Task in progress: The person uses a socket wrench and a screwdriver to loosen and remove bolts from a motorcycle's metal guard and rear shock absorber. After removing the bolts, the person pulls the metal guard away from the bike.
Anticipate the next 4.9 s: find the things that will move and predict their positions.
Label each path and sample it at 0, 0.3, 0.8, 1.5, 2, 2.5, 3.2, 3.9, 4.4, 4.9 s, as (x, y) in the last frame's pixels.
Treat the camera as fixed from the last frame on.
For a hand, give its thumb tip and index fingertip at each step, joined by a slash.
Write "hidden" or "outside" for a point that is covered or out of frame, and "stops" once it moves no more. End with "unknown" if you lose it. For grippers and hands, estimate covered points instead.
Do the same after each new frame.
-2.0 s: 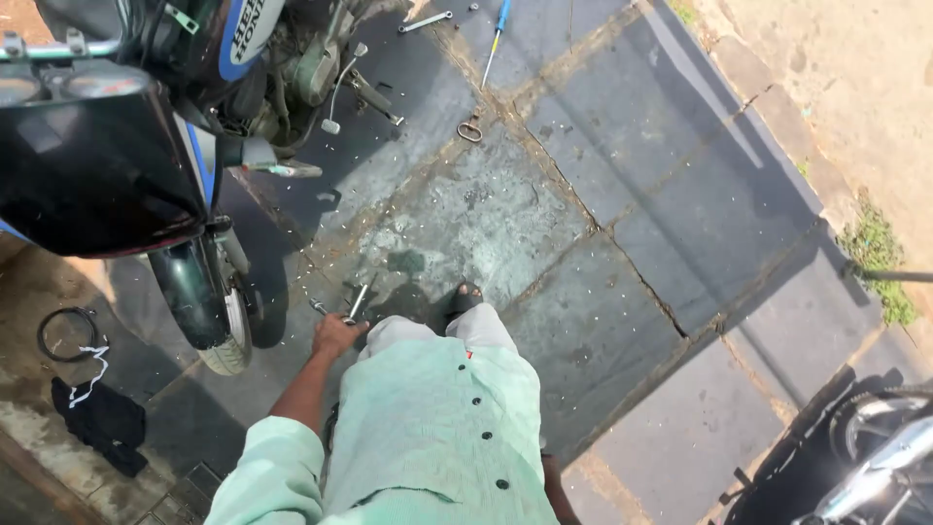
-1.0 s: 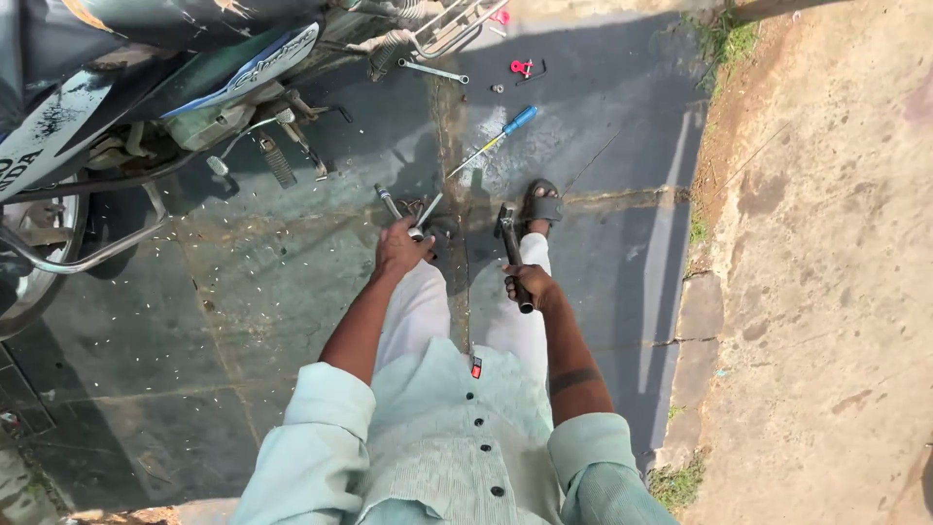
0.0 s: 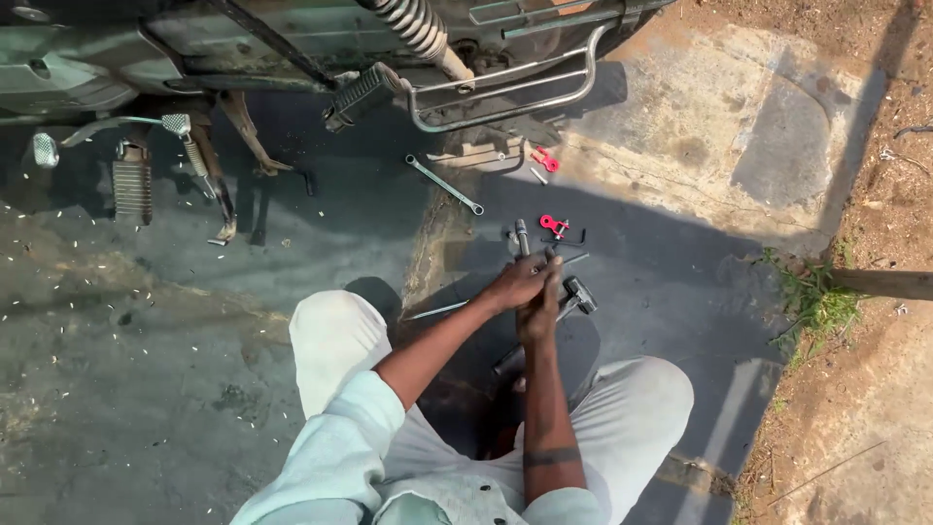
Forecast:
ratchet socket wrench with red and black grip: (528, 270) (515, 327) hidden hidden (488, 276) (570, 129) outside (555, 49) (565, 61) (590, 34)
metal T-handle wrench: (563, 264) (524, 279) (505, 287) (508, 296) (481, 373) stops
ribbed rubber folding passenger footpeg: (360, 96) (360, 96) (404, 69) (354, 117) (357, 129) (363, 138) (357, 159) (328, 195) stops
left hand: (555, 270)/(544, 270) (504, 244)/(517, 258) (445, 100)/(402, 50) (373, 132)/(354, 125) (376, 138)/(361, 132) (384, 142)/(372, 135) (380, 167)/(365, 154) (338, 42)/(330, 0) (533, 106)/(536, 63) (527, 98)/(530, 55)
right hand: (558, 280)/(543, 260) (509, 260)/(507, 260) (479, 288)/(484, 288) (474, 309)/(495, 284) (480, 284)/(483, 274) (672, 46)/(728, 2) outside outside outside (639, 44)/outside

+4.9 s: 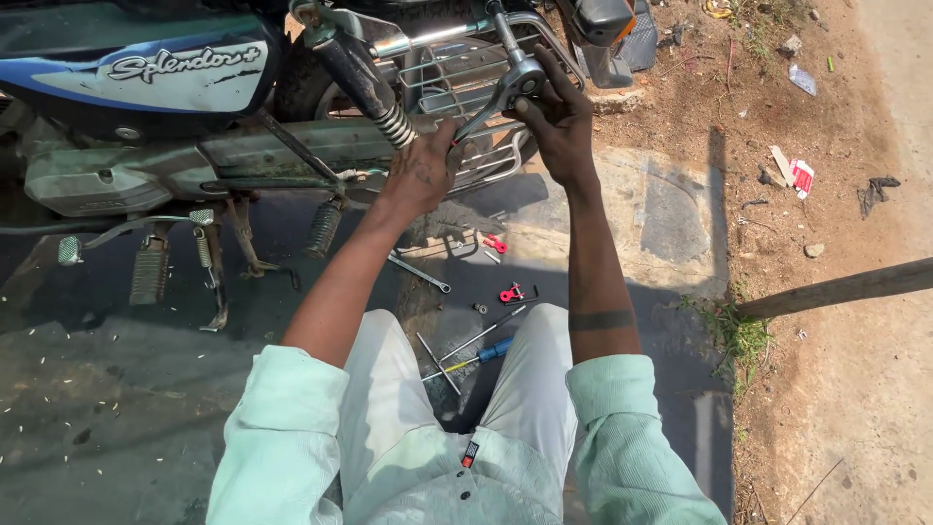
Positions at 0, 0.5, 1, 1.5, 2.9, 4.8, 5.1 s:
ratchet socket wrench with red and black grip: (488, 106) (483, 118) (483, 107) (470, 117) (430, 87) (406, 105) (436, 88)
left hand: (457, 153)/(455, 128) (449, 163)/(449, 134) (456, 150)/(445, 118) (456, 149)/(446, 118) (375, 128)/(357, 88) (438, 9)/outside unknown
right hand: (516, 104)/(539, 47) (507, 114)/(523, 54) (508, 101)/(533, 46) (485, 105)/(490, 75) (496, 43)/(494, 58) (504, 39)/(510, 40) (496, 49)/(503, 57)

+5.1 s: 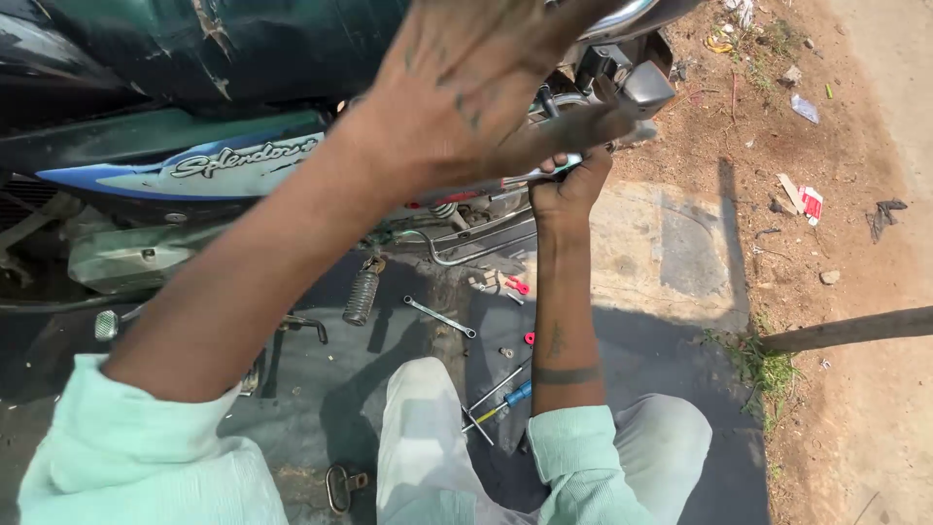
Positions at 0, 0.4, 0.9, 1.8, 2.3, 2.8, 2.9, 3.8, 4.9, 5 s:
ratchet socket wrench with red and black grip: (518, 176) (510, 180) (537, 183) (517, 237) (495, 270) (494, 275) (497, 277) (491, 274) (493, 254) (491, 245)
right hand: (577, 143)/(584, 150) (587, 145)/(587, 141) (607, 126)/(572, 116) (515, 170)/(526, 205) (515, 221)/(536, 239) (514, 225)/(541, 244) (516, 224)/(541, 243) (509, 226)/(537, 238) (516, 192)/(526, 201) (524, 185)/(531, 193)

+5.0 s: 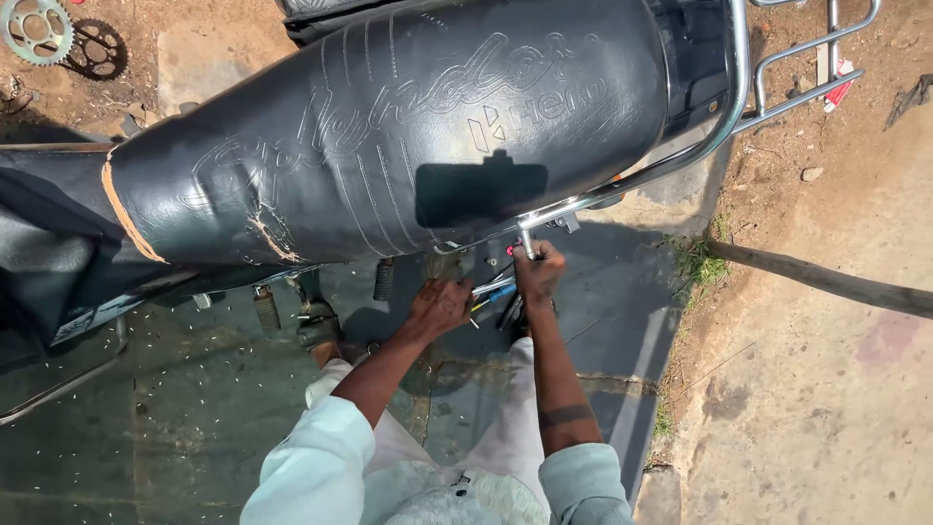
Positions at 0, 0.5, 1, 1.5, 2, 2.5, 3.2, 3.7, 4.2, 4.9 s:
ratchet socket wrench with red and black grip: (494, 287) (488, 282) (479, 282) (467, 291) (476, 271) (494, 260) (501, 255) (495, 275) (482, 292) (496, 262)
left hand: (471, 301)/(465, 294) (471, 293)/(457, 283) (450, 265)/(437, 243) (389, 212)/(372, 109) (411, 216)/(412, 109) (414, 202)/(412, 100) (425, 186)/(428, 83) (405, 207)/(398, 102) (399, 192)/(398, 105) (430, 338)/(427, 325)
right hand: (519, 247)/(524, 251) (518, 241)/(530, 240) (452, 275)/(444, 274) (446, 277)/(435, 290) (450, 263)/(443, 277) (463, 250)/(464, 264) (459, 251)/(476, 252) (462, 261)/(491, 275) (528, 248)/(519, 253) (516, 241)/(500, 254)

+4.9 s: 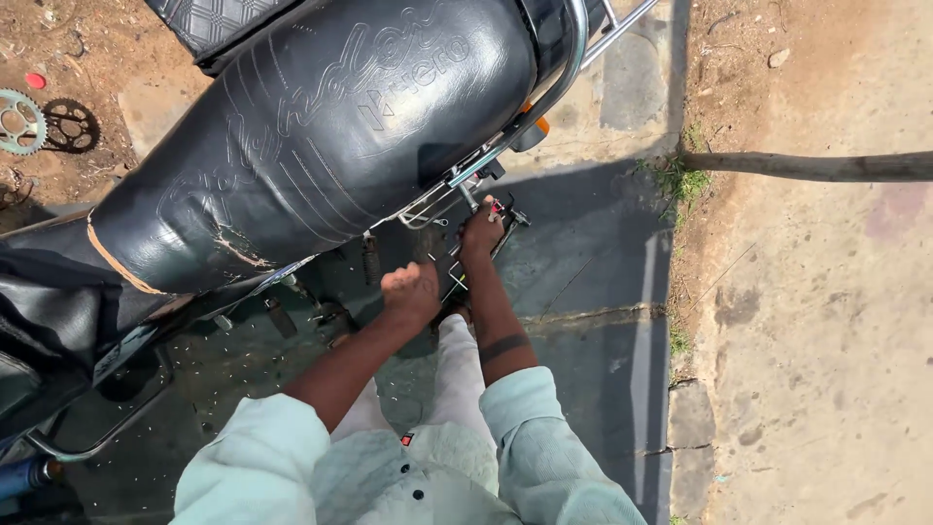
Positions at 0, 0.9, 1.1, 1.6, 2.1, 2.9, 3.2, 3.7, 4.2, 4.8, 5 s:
ratchet socket wrench with red and black grip: (478, 216) (464, 243) (461, 226) (458, 210) (481, 187) (470, 204) (476, 196) (479, 216) (508, 192) (492, 204) (487, 212)
left hand: (429, 289)/(425, 279) (431, 273)/(427, 269) (433, 258)/(423, 239) (439, 227)/(429, 210) (457, 188)/(452, 188) (427, 202)/(423, 220) (437, 196)/(429, 215) (485, 218)/(443, 224) (477, 183)/(463, 207) (472, 207)/(451, 221) (494, 215)/(456, 227)
right hand: (491, 193)/(480, 208) (469, 202)/(480, 205) (469, 187)/(483, 195) (456, 207)/(480, 189) (467, 173)/(482, 173) (478, 181)/(479, 176) (486, 179)/(486, 174) (498, 193)/(497, 195) (504, 172)/(508, 168) (505, 177)/(504, 173) (510, 177)/(498, 180)

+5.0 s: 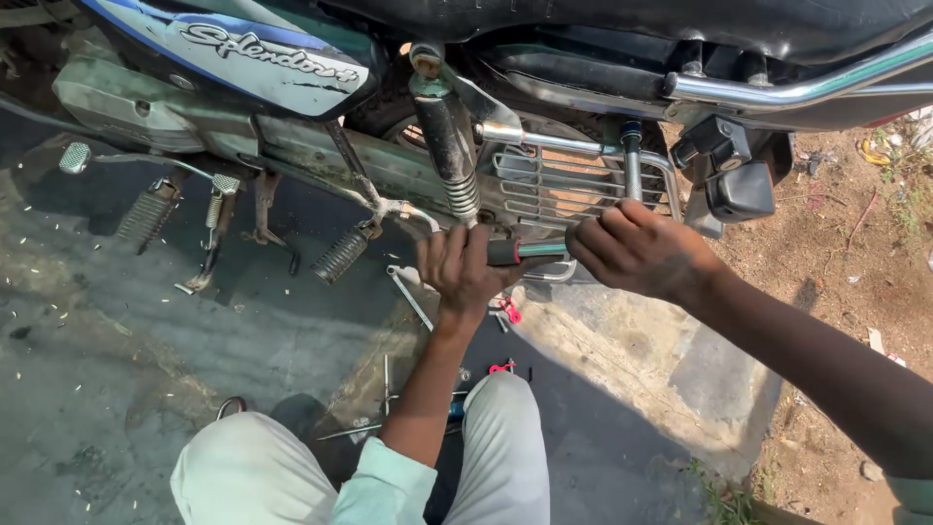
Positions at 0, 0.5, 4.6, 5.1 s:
ratchet socket wrench with red and black grip: (536, 251) (576, 237) (547, 519) (547, 519)
left hand: (549, 254)/(480, 240) (565, 237)/(517, 191) (467, 81)/(487, 76) (442, 106)/(449, 121)
right hand: (596, 232)/(581, 221) (606, 233)/(605, 228) unknown

